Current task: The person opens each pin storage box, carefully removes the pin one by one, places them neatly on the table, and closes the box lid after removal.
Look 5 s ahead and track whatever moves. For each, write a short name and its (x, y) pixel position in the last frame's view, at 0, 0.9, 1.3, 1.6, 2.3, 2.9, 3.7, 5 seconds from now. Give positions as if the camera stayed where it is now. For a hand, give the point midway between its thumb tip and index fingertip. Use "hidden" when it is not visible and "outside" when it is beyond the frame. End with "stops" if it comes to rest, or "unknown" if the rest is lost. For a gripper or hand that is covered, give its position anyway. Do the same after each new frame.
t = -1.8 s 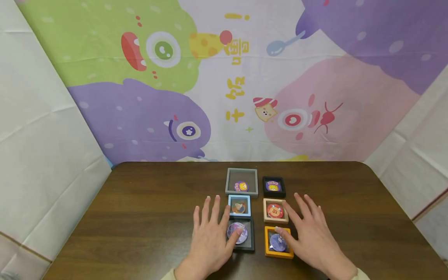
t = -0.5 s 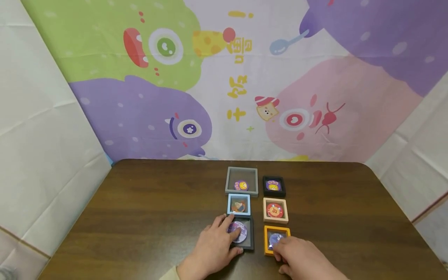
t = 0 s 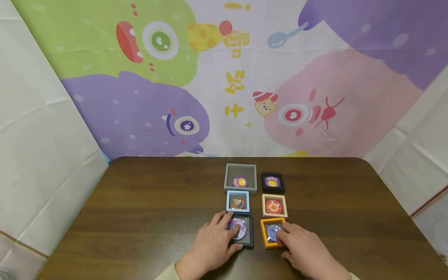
orange pin box: (274, 233) (270, 239) (265, 233) (259, 228) (256, 227) (257, 229) (261, 232) (266, 232)
round blue-purple pin: (274, 233) (268, 239) (263, 233) (258, 228) (256, 227) (256, 228) (260, 227) (266, 233)
left hand: (239, 231) (254, 229) (261, 225) (255, 221) stops
right hand: (276, 248) (268, 248) (264, 245) (258, 234) (258, 229) (258, 230) (263, 234) (272, 216)

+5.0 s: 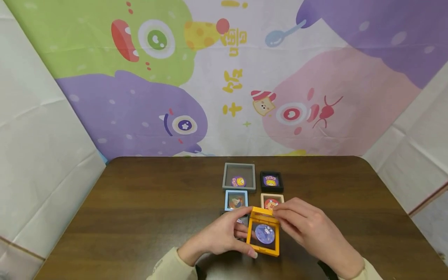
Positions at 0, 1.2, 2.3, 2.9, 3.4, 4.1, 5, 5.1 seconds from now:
orange pin box: (264, 233) (260, 221) (250, 216) (241, 206) (243, 208) (244, 209) (249, 212) (252, 213)
round blue-purple pin: (265, 233) (258, 226) (262, 224) (254, 247) (248, 259) stops
left hand: (253, 224) (251, 220) (241, 211) (234, 203) (236, 206) (237, 206) (240, 210) (241, 211)
right hand: (270, 216) (252, 227) (259, 220) (252, 241) (246, 257) (243, 262) (261, 211) (262, 205)

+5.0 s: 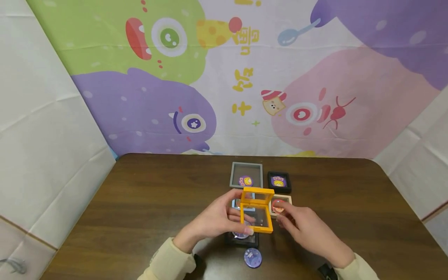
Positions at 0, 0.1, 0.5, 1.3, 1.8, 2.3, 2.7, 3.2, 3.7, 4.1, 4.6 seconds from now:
orange pin box: (257, 212) (260, 213) (264, 218) (265, 219) (266, 219) (266, 219) (265, 218) (263, 217) (263, 218) (273, 221) (288, 225)
left hand: (247, 209) (249, 210) (253, 209) (254, 212) (255, 214) (255, 216) (254, 207) (251, 204) (250, 206) stops
right hand: (269, 211) (270, 205) (269, 204) (271, 204) (271, 200) (269, 203) (268, 205) (267, 205) (265, 207) (271, 209) (284, 215)

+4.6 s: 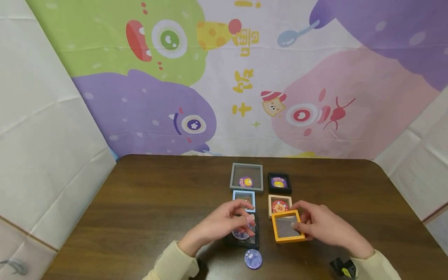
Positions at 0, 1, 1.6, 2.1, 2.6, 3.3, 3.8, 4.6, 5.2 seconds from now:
orange pin box: (288, 226) (284, 237) (282, 242) stops
beige pin box: (280, 205) (280, 205) (281, 207) (283, 209) (284, 207) (269, 217) (263, 226) (260, 214) (260, 212)
round red pin: (280, 207) (280, 207) (281, 208) (283, 210) (283, 207) (267, 216) (263, 226) (258, 213) (258, 211)
left hand: (250, 210) (251, 213) (251, 216) (251, 216) (250, 216) (248, 206) (256, 222) (252, 212) (252, 210)
right hand: (285, 216) (284, 221) (283, 215) (287, 218) (286, 215) (274, 223) (268, 233) (262, 221) (262, 208)

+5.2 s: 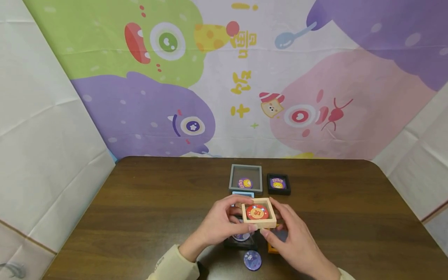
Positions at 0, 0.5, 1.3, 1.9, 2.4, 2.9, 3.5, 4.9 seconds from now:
beige pin box: (258, 213) (260, 213) (261, 220) (262, 216) (262, 218) (259, 221) (256, 222) (253, 220)
round red pin: (257, 212) (258, 213) (260, 220) (262, 216) (261, 217) (259, 224) (256, 225) (268, 219)
left hand: (251, 211) (251, 212) (253, 221) (254, 217) (253, 217) (251, 209) (245, 200) (243, 199)
right hand: (261, 209) (260, 208) (260, 212) (262, 208) (261, 211) (260, 214) (254, 221) (268, 216)

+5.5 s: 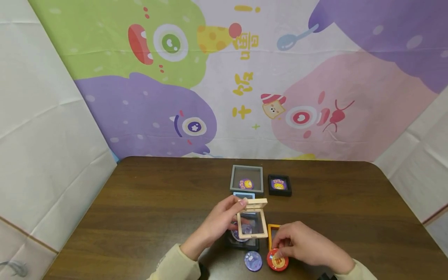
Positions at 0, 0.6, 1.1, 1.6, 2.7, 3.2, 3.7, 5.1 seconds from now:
beige pin box: (252, 220) (253, 222) (252, 222) (253, 222) (255, 219) (257, 213) (262, 220) (271, 216)
round red pin: (277, 260) (277, 263) (277, 264) stops
left hand: (243, 200) (244, 202) (244, 201) (244, 201) (246, 205) (247, 210) (253, 220) (253, 214)
right hand: (269, 246) (269, 250) (269, 248) (268, 250) (268, 231) (271, 203) (268, 206) (274, 204)

